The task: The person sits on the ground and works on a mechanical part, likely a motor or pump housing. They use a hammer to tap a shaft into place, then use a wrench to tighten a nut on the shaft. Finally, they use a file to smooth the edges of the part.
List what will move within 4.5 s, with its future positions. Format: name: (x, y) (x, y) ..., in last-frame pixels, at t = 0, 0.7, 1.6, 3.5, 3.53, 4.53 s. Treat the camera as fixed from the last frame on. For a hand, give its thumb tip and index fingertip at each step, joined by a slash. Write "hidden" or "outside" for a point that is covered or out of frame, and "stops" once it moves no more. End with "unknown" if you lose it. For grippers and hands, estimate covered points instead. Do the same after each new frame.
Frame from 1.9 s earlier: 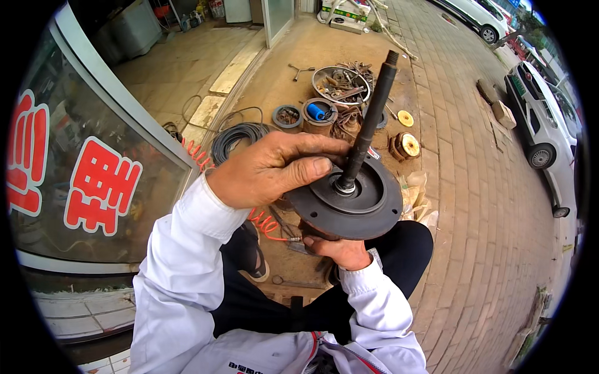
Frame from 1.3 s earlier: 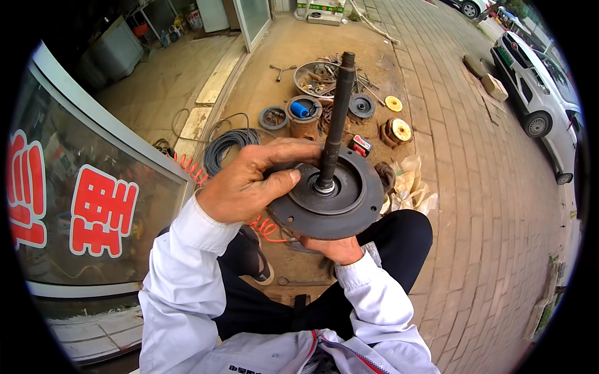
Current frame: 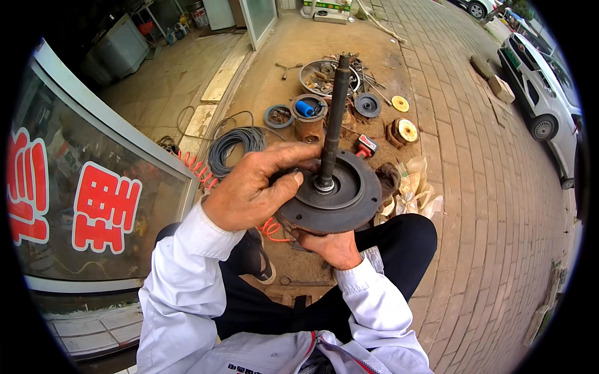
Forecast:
rotor shaft with round dark end cover: (324, 186) (322, 184) (305, 182) (297, 197) (298, 197) (291, 193)
left hand: (300, 180)/(319, 149) (299, 178)/(315, 147) (303, 186)/(302, 152) (292, 191)/(297, 156) (292, 193)/(298, 157) (288, 196)/(287, 158)
right hand: (294, 233)/(300, 203) (297, 224)/(301, 201) (295, 218)/(322, 194) (296, 263)/(290, 239) (296, 263)/(290, 239) (295, 231)/(313, 204)

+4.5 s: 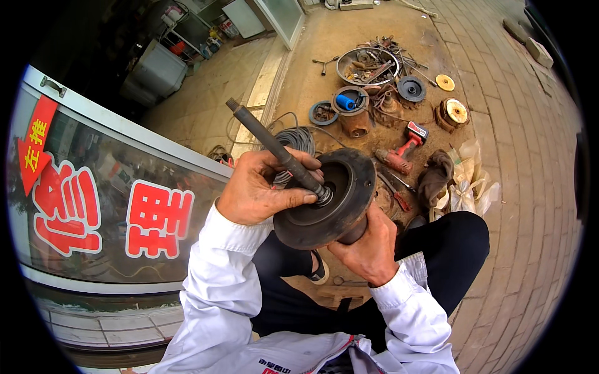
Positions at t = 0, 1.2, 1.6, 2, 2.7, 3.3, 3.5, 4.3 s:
left hand: (315, 201)/(313, 162) (300, 208)/(298, 156) (307, 202)/(301, 159) (313, 208)/(312, 163) (294, 192)/(293, 151) (301, 188)/(310, 155) (306, 196)/(317, 161) (305, 188)/(315, 152)
right hand: (333, 235)/(352, 205) (336, 228)/(361, 201) (338, 229)/(360, 202) (336, 234)/(355, 203) (330, 238)/(347, 209) (322, 265)/(319, 230) (332, 273)/(319, 237) (324, 263)/(323, 229)

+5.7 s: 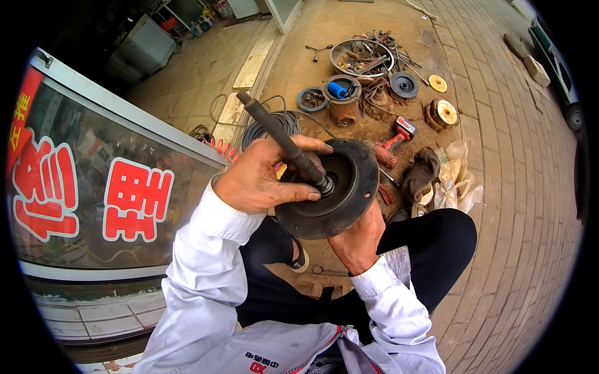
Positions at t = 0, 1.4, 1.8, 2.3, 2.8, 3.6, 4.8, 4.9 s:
rotor shaft with round dark end cover: (326, 186) (330, 189) (337, 183) (340, 181) (336, 185) (328, 192) (315, 203) (313, 202)
left hand: (316, 200)/(326, 149) (322, 199)/(326, 160) (301, 244)/(319, 129) (318, 245)/(329, 137) (306, 248)/(332, 143) (308, 205)/(324, 172) (301, 213)/(309, 191) (300, 213)/(308, 190)
right hand: (324, 209)/(348, 192) (318, 220)/(333, 198) (316, 225)/(333, 194) (318, 217)/(334, 194) (309, 227)/(328, 196) (305, 233)/(321, 201) (312, 228)/(332, 209) (311, 228)/(332, 209)

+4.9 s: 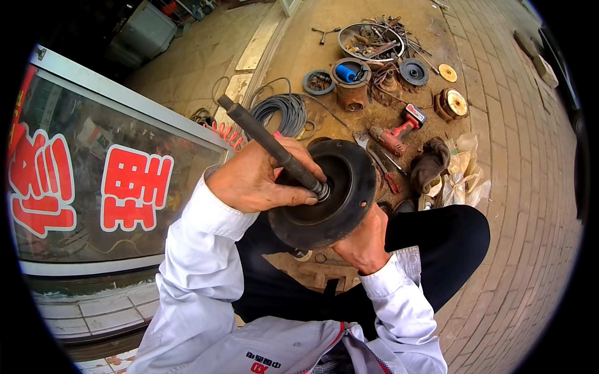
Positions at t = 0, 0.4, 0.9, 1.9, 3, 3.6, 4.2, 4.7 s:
rotor shaft with round dark end cover: (322, 193) (323, 191) (321, 200) (311, 137) (323, 147) (325, 155) (321, 156) (330, 161)
left hand: (309, 205)/(319, 180) (310, 206)/(318, 177) (306, 212)/(320, 185) (285, 95)/(276, 125) (309, 119)/(305, 140) (315, 136)/(316, 154) (310, 163)/(300, 152) (324, 165)/(309, 160)
right hand: (319, 220)/(341, 199) (319, 218)/(343, 199) (314, 234)/(331, 199) (336, 218)/(338, 210) (334, 221)/(335, 211) (335, 219)/(338, 211) (348, 198)/(353, 194) (345, 157)/(361, 145)

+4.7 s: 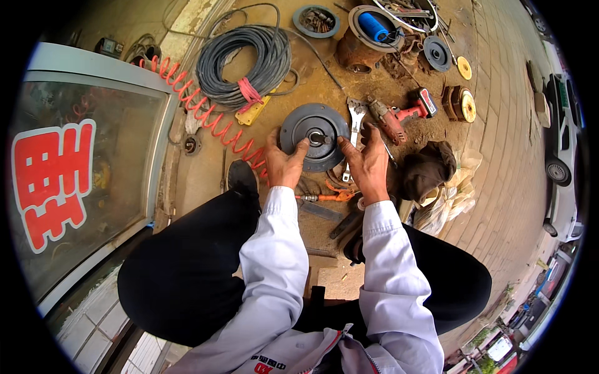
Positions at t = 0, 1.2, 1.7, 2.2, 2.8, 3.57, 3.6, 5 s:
left hand: (306, 141)/(283, 127) (300, 141)/(292, 132) (304, 140)/(294, 129) (304, 139)/(294, 128) (332, 165)/(297, 112) stops
right hand: (342, 141)/(364, 127) (332, 158)/(332, 133) (336, 154)/(342, 139) (337, 155)/(337, 138) stops

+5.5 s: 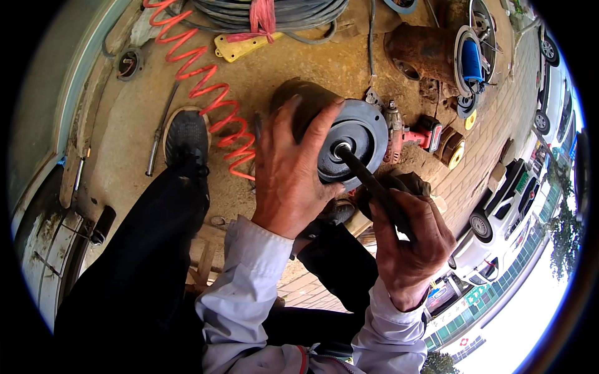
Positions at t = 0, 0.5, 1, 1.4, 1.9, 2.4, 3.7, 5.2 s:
rotor shaft with round dark end cover: (343, 150) (343, 150) (344, 149) (341, 149) (337, 142) (322, 116) (336, 145) (335, 148)
thin metal pick tool: hidden hidden hidden hidden (331, 189) hidden hidden (351, 161)
left hand: (334, 185)/(338, 102) (324, 166)/(335, 102) (328, 159)/(334, 101) (328, 159)/(331, 102) (317, 141)/(321, 90) (302, 116)/(309, 63) (317, 134)/(306, 84) (339, 144)/(320, 100)
right hand: (373, 202)/(392, 192) (361, 159)/(398, 127) (353, 156)/(373, 129) (356, 159)/(367, 133) (335, 191)/(336, 190) (263, 192)/(265, 188) (368, 191)/(389, 169) (365, 182)/(372, 173)

